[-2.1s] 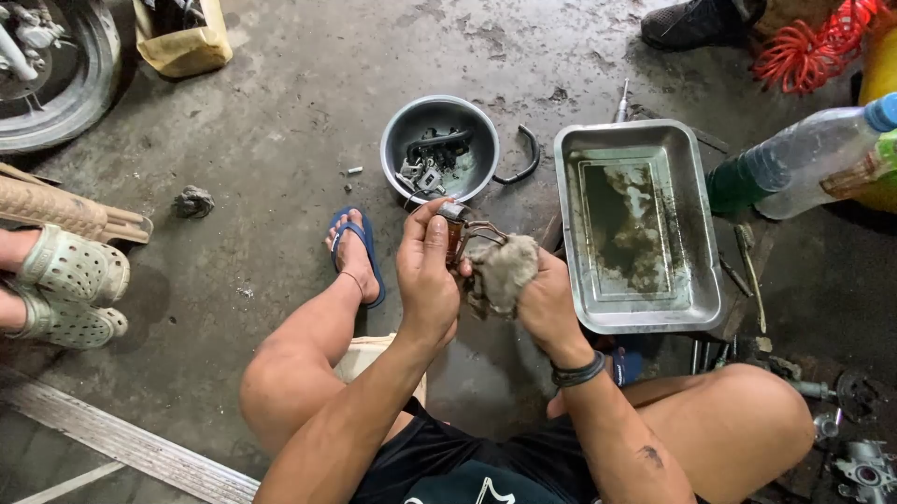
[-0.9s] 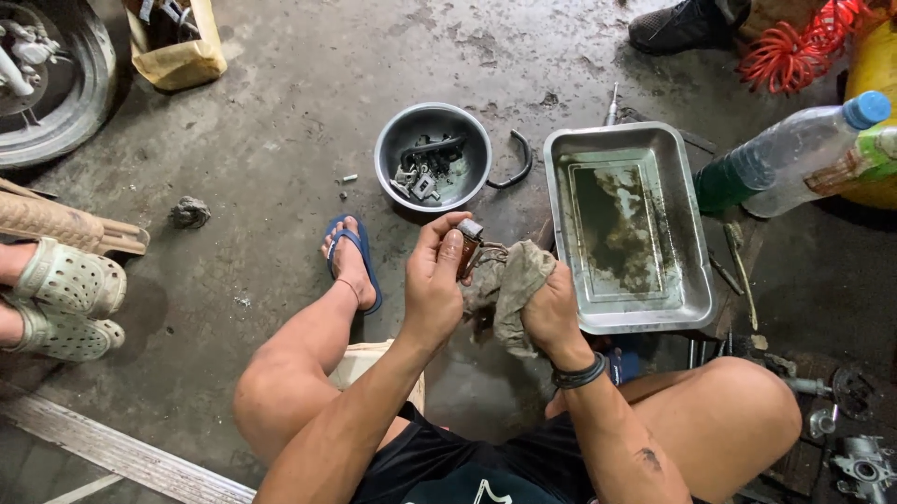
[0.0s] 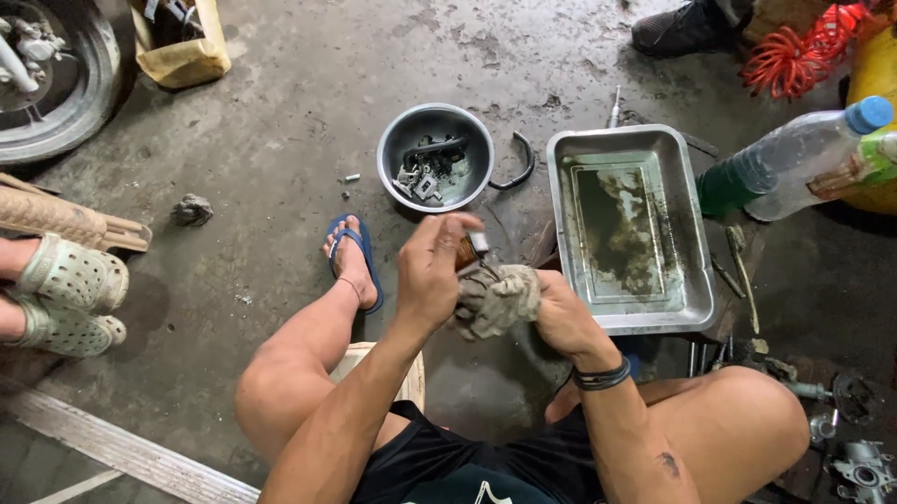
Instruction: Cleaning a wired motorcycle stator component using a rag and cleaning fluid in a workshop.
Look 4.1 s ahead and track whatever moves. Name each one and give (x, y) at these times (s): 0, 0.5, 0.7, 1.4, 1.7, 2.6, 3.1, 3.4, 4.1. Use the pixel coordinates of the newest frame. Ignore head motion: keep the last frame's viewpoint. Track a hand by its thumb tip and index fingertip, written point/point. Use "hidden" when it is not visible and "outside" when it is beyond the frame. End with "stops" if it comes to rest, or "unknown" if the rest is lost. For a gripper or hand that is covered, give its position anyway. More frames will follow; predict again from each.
stator coil with wire leads: (471, 251) (486, 265) (489, 273) (487, 269) (486, 276) (481, 269) (467, 251) (467, 240) (451, 240)
dirty grey-beige rag: (496, 298) (510, 287) (513, 303) (510, 291) (522, 288) (514, 311) (505, 293) (505, 285) (508, 271)
left hand: (454, 219)/(481, 230) (479, 232)/(487, 251) (485, 240)/(496, 256) (479, 234)/(490, 250) (479, 236)/(494, 253) (469, 234)/(491, 249) (451, 222)/(470, 235) (444, 215)/(464, 225) (486, 232)/(464, 231)
right hand: (503, 287)/(493, 302) (499, 284)/(498, 296) (516, 284)/(522, 317) (502, 278)/(515, 300) (520, 271)/(517, 286) (515, 282)/(512, 302) (507, 266)/(509, 308) (521, 257)/(509, 301) (503, 263)/(502, 296)

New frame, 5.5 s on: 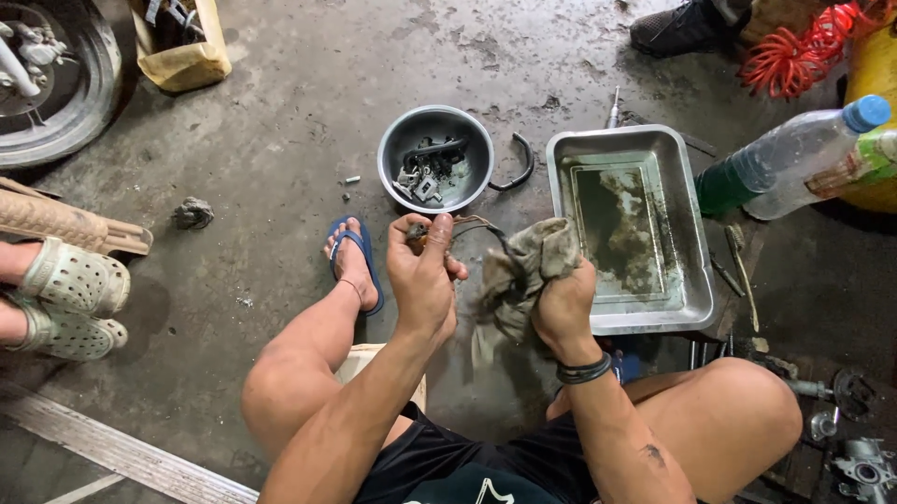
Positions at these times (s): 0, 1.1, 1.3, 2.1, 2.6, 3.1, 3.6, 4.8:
stator coil with wire leads: (428, 238) (444, 245) (449, 250) (474, 263) (493, 272) (486, 272) (487, 276) (458, 263)
dirty grey-beige rag: (524, 277) (519, 286) (526, 288) (507, 298) (527, 281) (531, 287) (561, 268) (671, 278)
left hand: (443, 215)/(425, 222) (460, 221)/(437, 213) (457, 221)/(442, 212) (471, 241)/(472, 237) (498, 266)/(495, 254) (491, 268)/(486, 255) (487, 268)/(487, 261) (446, 270)/(448, 259)
right hand: (545, 251)/(535, 272) (545, 252)/(519, 246) (547, 260)/(538, 250) (513, 271)/(516, 293) (528, 236)/(519, 286) (505, 293)/(516, 249) (580, 250)/(565, 279) (707, 260)/(787, 231)

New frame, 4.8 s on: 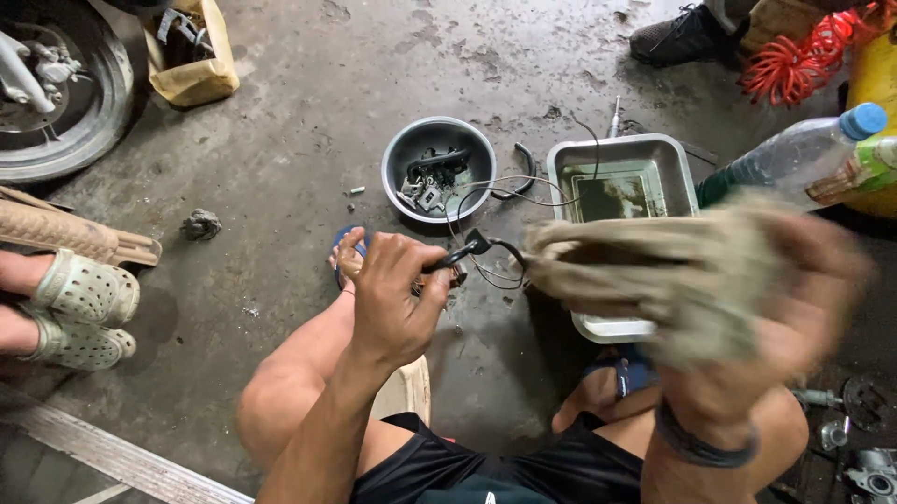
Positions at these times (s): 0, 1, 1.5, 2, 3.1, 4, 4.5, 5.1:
stator coil with wire leads: (457, 269) (476, 297) (437, 276) (423, 267) (462, 291) (464, 290) (456, 279) (464, 298)
dirty grey-beige rag: (666, 277) (497, 290) (527, 281) (552, 285) (497, 303) (502, 284) (491, 251) (516, 310)
left hand: (445, 276)/(446, 265) (486, 287)/(473, 283) (437, 247)/(428, 248) (415, 252)/(407, 254) (484, 297)/(475, 285) (476, 275)/(471, 268) (468, 258)/(461, 258) (485, 273)/(476, 267)
right hand: (700, 259)/(777, 227) (510, 259)/(486, 290) (516, 294)/(516, 289) (600, 274)/(616, 252) (495, 257)/(492, 275) (502, 253)/(500, 265) (486, 273)/(479, 255) (521, 256)/(510, 279)

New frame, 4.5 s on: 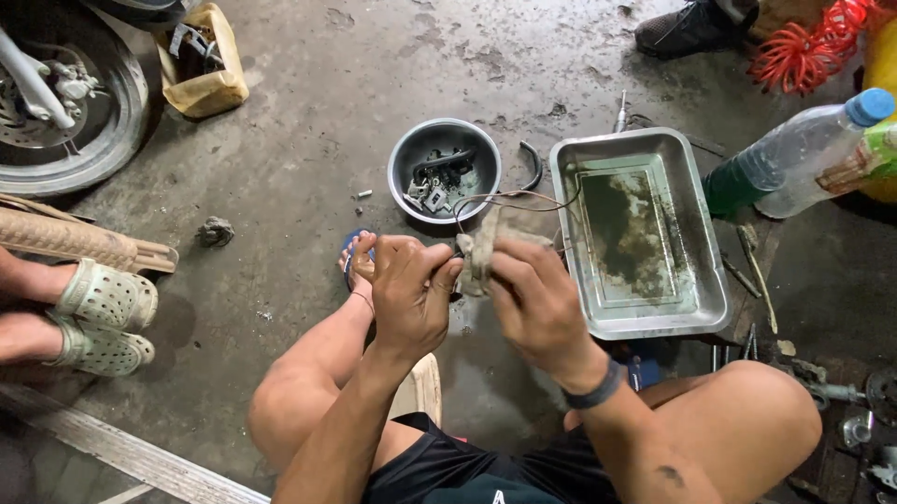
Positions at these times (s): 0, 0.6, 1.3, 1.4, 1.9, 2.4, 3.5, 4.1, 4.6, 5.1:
stator coil with wire leads: (457, 280) (466, 299) (409, 270) (396, 263) (345, 264) (354, 275) (298, 274) (340, 273) (346, 271) (363, 285)
dirty grey-beige rag: (491, 252) (521, 311) (523, 293) (534, 296) (559, 281) (638, 221) hidden (446, 252) (446, 250) (474, 283)
left hand: (467, 259)/(461, 260) (485, 273)/(477, 268) (392, 229)/(390, 226) (387, 225)/(384, 224) (295, 223)/(302, 226) (322, 233)/(320, 236) (221, 227)/(230, 228) (321, 226)/(322, 225) (323, 225)/(323, 225) (351, 237)/(354, 234)
right hand: (486, 273)/(479, 256) (524, 258)/(514, 280) (520, 303)/(541, 299) (535, 306)/(555, 303) (574, 275)/(567, 287) (718, 210)/(683, 171) unknown

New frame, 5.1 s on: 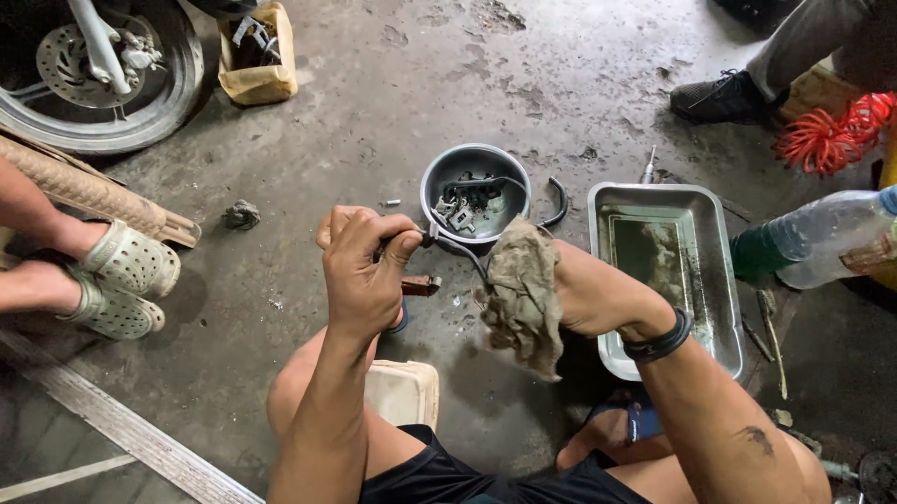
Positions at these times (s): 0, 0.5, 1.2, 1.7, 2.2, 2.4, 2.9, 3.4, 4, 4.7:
stator coil with wire leads: (421, 277) (435, 270) (420, 287) (334, 279) (293, 279) (274, 272) (223, 285) (173, 297) (338, 263) (353, 266)
dirty grey-beige rag: (521, 294) (539, 279) (556, 305) (666, 366) (714, 373) (717, 363) (767, 371) (655, 319) (572, 264) (483, 301)
left hand: (420, 230)/(420, 229) (452, 241)/(444, 238) (428, 232)/(422, 235) (303, 208)/(298, 211) (236, 205)/(233, 212) (213, 208)/(212, 211) unknown
right hand: (502, 311)/(493, 308) (542, 303)/(550, 294) (546, 316)/(571, 338) (629, 383)/(632, 347) (703, 371)/(691, 348) (704, 364)/(693, 336) (752, 362)/(756, 336) (626, 318)/(625, 294) (545, 263)/(544, 229) (463, 315)/(458, 286)

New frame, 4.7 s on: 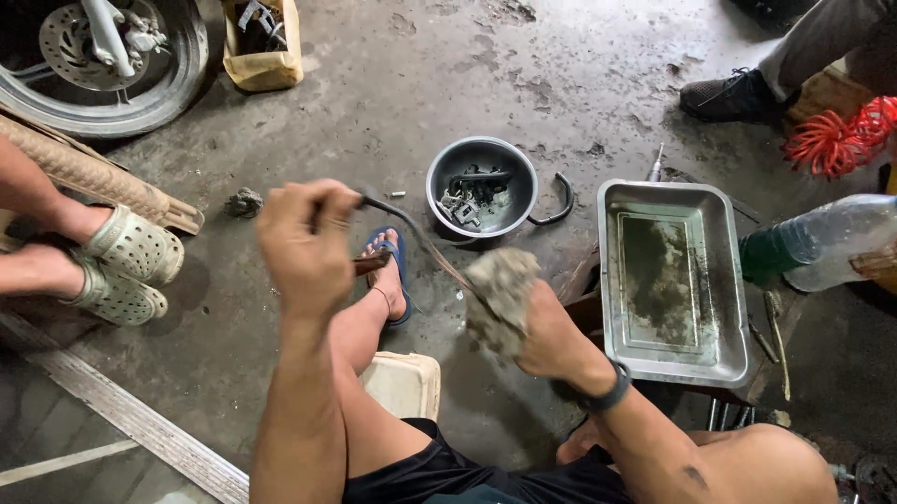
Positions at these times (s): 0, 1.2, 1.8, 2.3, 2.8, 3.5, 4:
stator coil with wire leads: (370, 258) (257, 253) (370, 241) (343, 239) (297, 244) (312, 257) (272, 257)
dirty grey-beige rag: (499, 297) (577, 364) (457, 216) (565, 350) (666, 408) (632, 413) (701, 436)
left hand: (353, 188)/(356, 198) (191, 178)/(188, 188) (342, 178)/(341, 187) (311, 178)/(308, 182) (261, 184)/(257, 185) (232, 186)/(235, 192) (191, 190)/(197, 195)
right hand: (479, 310)/(474, 281) (541, 490)/(537, 454) (439, 239)/(437, 237) (536, 355)/(525, 339) (658, 432)/(646, 394) (654, 417)/(654, 373) (694, 382)/(626, 363)

